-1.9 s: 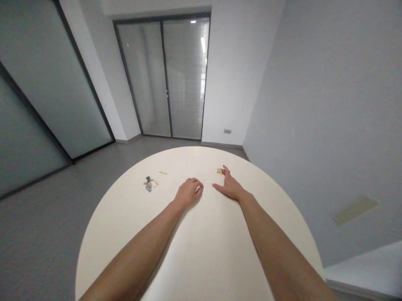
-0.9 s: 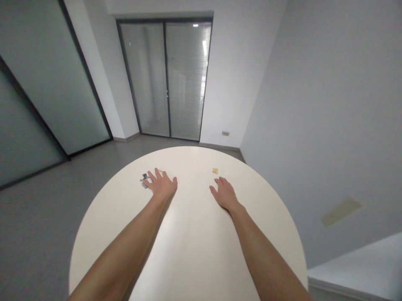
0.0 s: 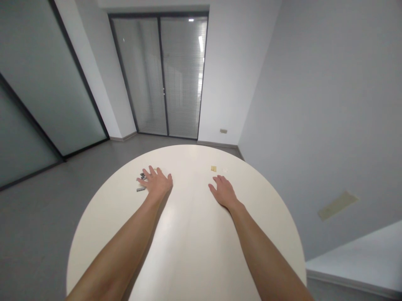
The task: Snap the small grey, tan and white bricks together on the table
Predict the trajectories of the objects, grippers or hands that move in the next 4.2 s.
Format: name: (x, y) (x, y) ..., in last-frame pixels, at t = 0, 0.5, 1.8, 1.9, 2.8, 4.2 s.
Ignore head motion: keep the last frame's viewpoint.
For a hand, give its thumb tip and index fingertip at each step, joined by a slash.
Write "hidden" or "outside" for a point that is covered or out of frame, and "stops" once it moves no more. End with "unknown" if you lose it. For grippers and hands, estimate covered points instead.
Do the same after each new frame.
small grey brick: hidden hidden (186, 188) (188, 186) (197, 186) (198, 182)
left hand: (169, 175)/(158, 169) (158, 174)/(147, 171) (183, 170)/(190, 175) (187, 173)/(191, 176) (197, 188)/(198, 187) (197, 184)/(197, 183)
right hand: (211, 185)/(214, 179) (210, 185)/(214, 178) (189, 198)/(185, 192) (194, 194)/(191, 188) (202, 188)/(199, 187) (202, 184)/(199, 183)

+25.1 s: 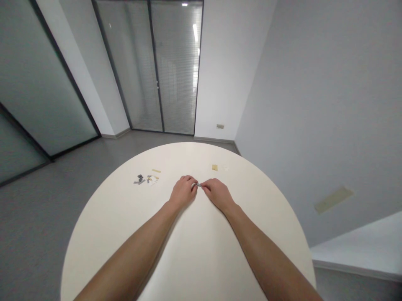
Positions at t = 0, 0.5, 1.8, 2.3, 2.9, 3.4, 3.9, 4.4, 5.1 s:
small grey brick: (199, 185) (202, 181) (203, 166) stops
small cream brick: hidden hidden hidden hidden hidden (162, 173) (177, 176) (198, 185) (201, 184)
left hand: (196, 186)/(198, 185) (196, 186)/(198, 184) (196, 185)/(197, 184) (185, 181)/(180, 173) (166, 178)/(168, 173) (159, 176)/(163, 170) (173, 178)/(179, 171) (199, 187)/(203, 186) (198, 186)/(200, 183)
right hand: (202, 187)/(200, 187) (204, 185)/(202, 184) (200, 178)/(203, 168) (204, 186)/(205, 178) (204, 186)/(204, 178) (205, 187)/(204, 179) (205, 186)/(204, 179) (203, 188)/(198, 186) (204, 185)/(204, 184)

